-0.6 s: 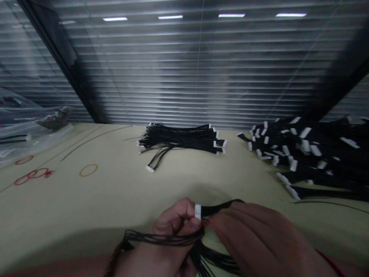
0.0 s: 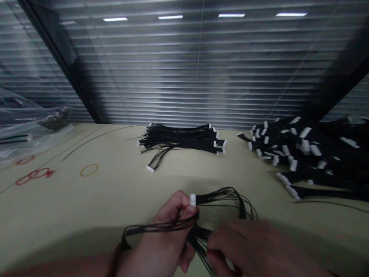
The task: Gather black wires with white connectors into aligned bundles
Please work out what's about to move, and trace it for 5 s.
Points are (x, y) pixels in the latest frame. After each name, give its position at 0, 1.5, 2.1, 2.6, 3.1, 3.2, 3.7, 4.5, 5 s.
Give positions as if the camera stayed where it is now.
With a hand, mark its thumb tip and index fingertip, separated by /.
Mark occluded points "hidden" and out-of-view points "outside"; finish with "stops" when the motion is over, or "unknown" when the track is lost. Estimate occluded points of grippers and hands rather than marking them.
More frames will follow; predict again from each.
black wire harness with white connectors: (199, 229) (205, 233) (200, 235) (200, 238) (198, 228) (198, 226) (197, 229) (197, 227) (200, 226)
left hand: (196, 199)/(193, 221) (202, 204)/(192, 220) (199, 205)/(193, 221) (202, 211)/(194, 227) (195, 201)/(190, 219) (195, 201)/(190, 218) (197, 203)/(193, 223) (198, 200)/(192, 221) (194, 199)/(188, 216)

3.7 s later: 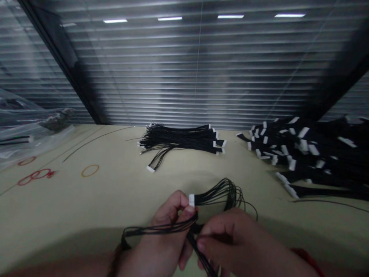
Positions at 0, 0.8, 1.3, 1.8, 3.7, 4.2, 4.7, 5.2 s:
left hand: (197, 202)/(193, 222) (198, 199)/(192, 220) (194, 199)/(188, 215) (197, 202)/(190, 217) (194, 203)/(191, 222) (195, 200)/(192, 218) (197, 201)/(189, 216) (191, 200)/(193, 222)
right hand: (202, 241)/(198, 270) (216, 235)/(213, 253) (262, 156)/(265, 172) (232, 195)/(234, 209) (212, 248)/(199, 258) (214, 241)/(202, 256) (218, 240)/(206, 258) (208, 251)/(197, 263)

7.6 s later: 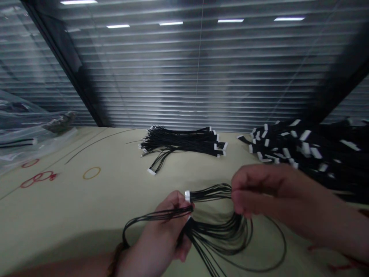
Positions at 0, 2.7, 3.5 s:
black wire harness with white connectors: (202, 227) (201, 227) (198, 238)
left hand: (197, 207)/(188, 215) (197, 207)/(187, 216) (196, 208)/(192, 225)

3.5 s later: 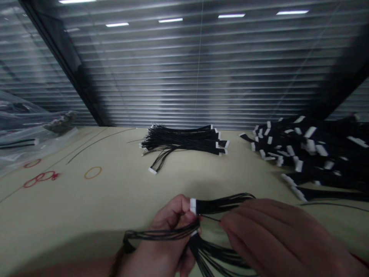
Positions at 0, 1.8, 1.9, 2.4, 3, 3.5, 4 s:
black wire harness with white connectors: (201, 239) (198, 230) (199, 230) (199, 231) (198, 231) (199, 230) (204, 230)
left hand: (198, 207)/(194, 225) (194, 201)/(193, 219) (196, 202)/(193, 220) (195, 202)/(195, 221) (198, 203)/(195, 222) (200, 203)/(194, 222) (200, 207)/(190, 216)

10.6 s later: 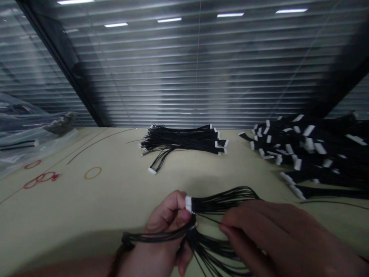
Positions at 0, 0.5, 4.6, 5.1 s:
black wire harness with white connectors: (199, 235) (200, 240) (197, 223) (197, 236)
left hand: (190, 204)/(189, 219) (196, 211)/(192, 222) (194, 196)/(185, 209) (194, 205)/(191, 217)
right hand: (244, 224)/(226, 230) (234, 221)/(226, 238) (280, 210)/(265, 229) (218, 232)/(211, 241)

